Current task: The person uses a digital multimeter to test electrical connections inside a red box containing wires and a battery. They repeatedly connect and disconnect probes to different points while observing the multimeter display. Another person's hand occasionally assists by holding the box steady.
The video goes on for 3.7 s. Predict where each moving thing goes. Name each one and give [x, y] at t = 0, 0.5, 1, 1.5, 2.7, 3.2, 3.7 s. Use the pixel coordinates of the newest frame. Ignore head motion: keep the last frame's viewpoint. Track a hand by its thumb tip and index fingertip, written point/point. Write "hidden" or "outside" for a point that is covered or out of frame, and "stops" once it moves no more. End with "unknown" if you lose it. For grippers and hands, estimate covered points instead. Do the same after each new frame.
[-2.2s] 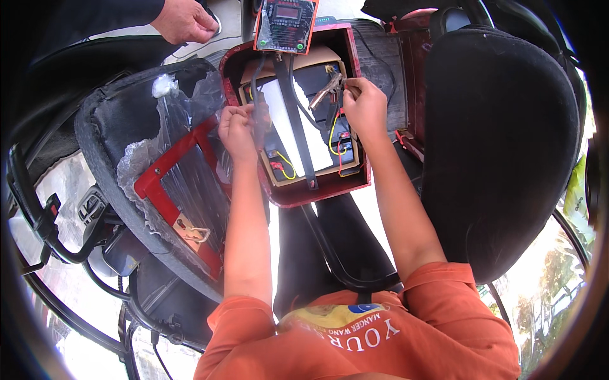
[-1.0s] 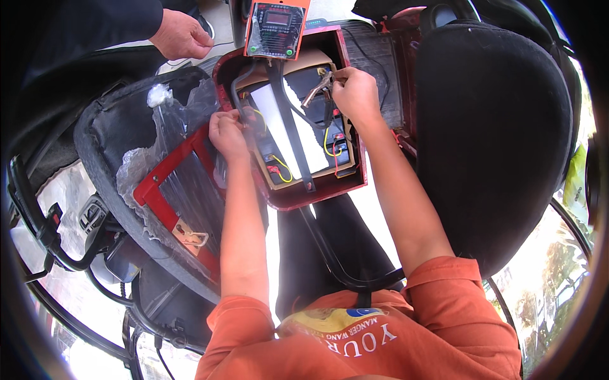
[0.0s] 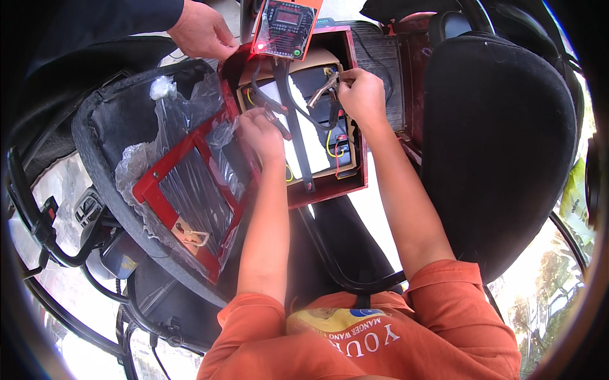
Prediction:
red-handled alligator clamp probe: [272, 112] [271, 111] [259, 109] [249, 107] stops
left hand: [260, 115]/[265, 111] [257, 113]/[263, 110] [244, 107]/[245, 109] [247, 107]/[237, 111] stops

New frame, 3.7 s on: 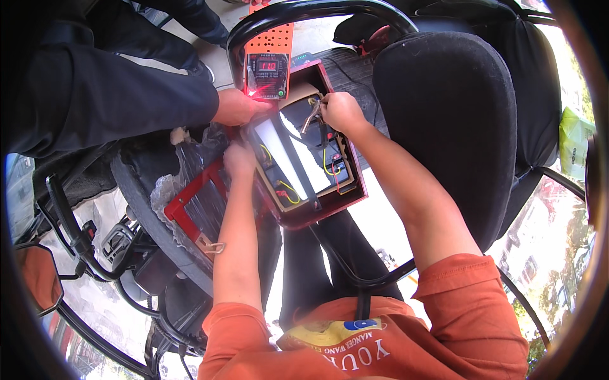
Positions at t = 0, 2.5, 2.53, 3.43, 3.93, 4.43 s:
right hand: [324, 105]/[326, 105] [325, 105]/[327, 105] [325, 105]/[327, 105] [323, 105]/[327, 105] [322, 104]/[322, 93] [324, 106]/[330, 106]

